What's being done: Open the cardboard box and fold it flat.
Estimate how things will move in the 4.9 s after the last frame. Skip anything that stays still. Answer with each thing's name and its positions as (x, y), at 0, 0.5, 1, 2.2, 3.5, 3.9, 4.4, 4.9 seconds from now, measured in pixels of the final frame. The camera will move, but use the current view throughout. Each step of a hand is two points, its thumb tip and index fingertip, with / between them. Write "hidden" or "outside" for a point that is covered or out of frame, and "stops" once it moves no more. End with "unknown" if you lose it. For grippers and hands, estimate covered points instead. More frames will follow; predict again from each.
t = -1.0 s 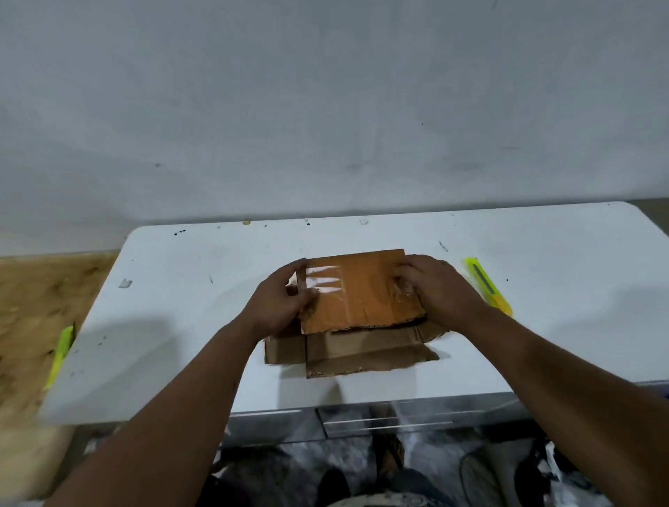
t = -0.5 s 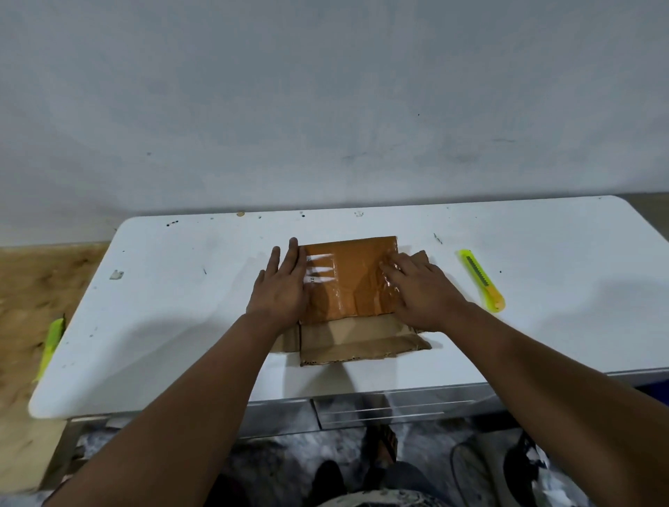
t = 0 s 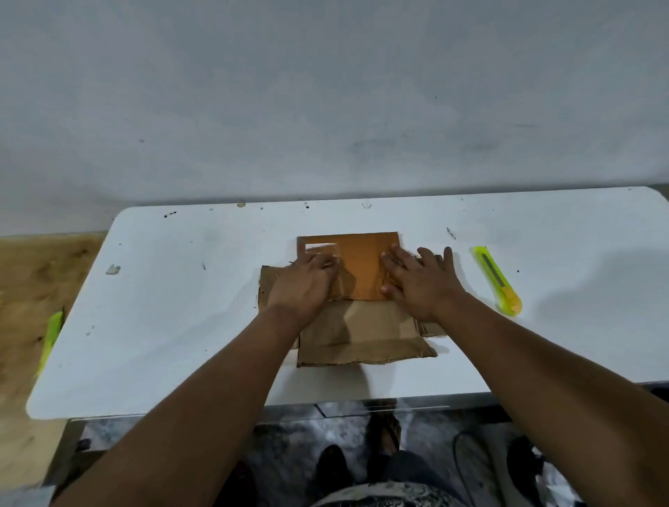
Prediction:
brown cardboard box: (353, 299) (353, 296) (351, 294) (354, 286) stops
left hand: (325, 273)/(340, 253) (330, 285)/(333, 254) (333, 281)/(334, 252) (345, 298)/(338, 271) (359, 315)/(353, 280) (359, 315)/(354, 281) (292, 305)/(270, 269) (302, 280)/(310, 283)
right hand: (382, 283)/(383, 250) (384, 279)/(387, 248) (381, 298)/(373, 264) (368, 300)/(376, 287) (421, 304)/(421, 273) (379, 324)/(379, 281) (377, 323)/(377, 282) (380, 306)/(374, 299)

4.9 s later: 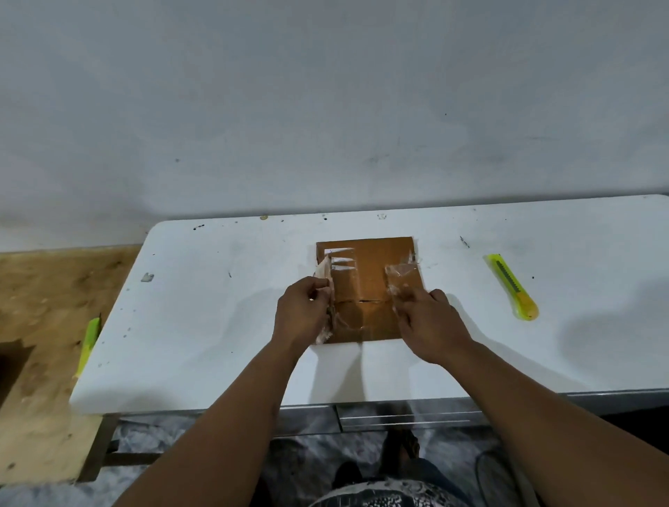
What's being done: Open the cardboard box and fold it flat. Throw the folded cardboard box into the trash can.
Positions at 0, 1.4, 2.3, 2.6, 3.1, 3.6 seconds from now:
brown cardboard box: (369, 290) (506, 238) outside outside outside outside
left hand: (322, 285)/(330, 288) (487, 239)/(437, 217) outside outside (666, 498)/(644, 486) (590, 479)/(580, 477)
right hand: (396, 309)/(391, 304) (542, 270)/(573, 264) outside outside outside outside

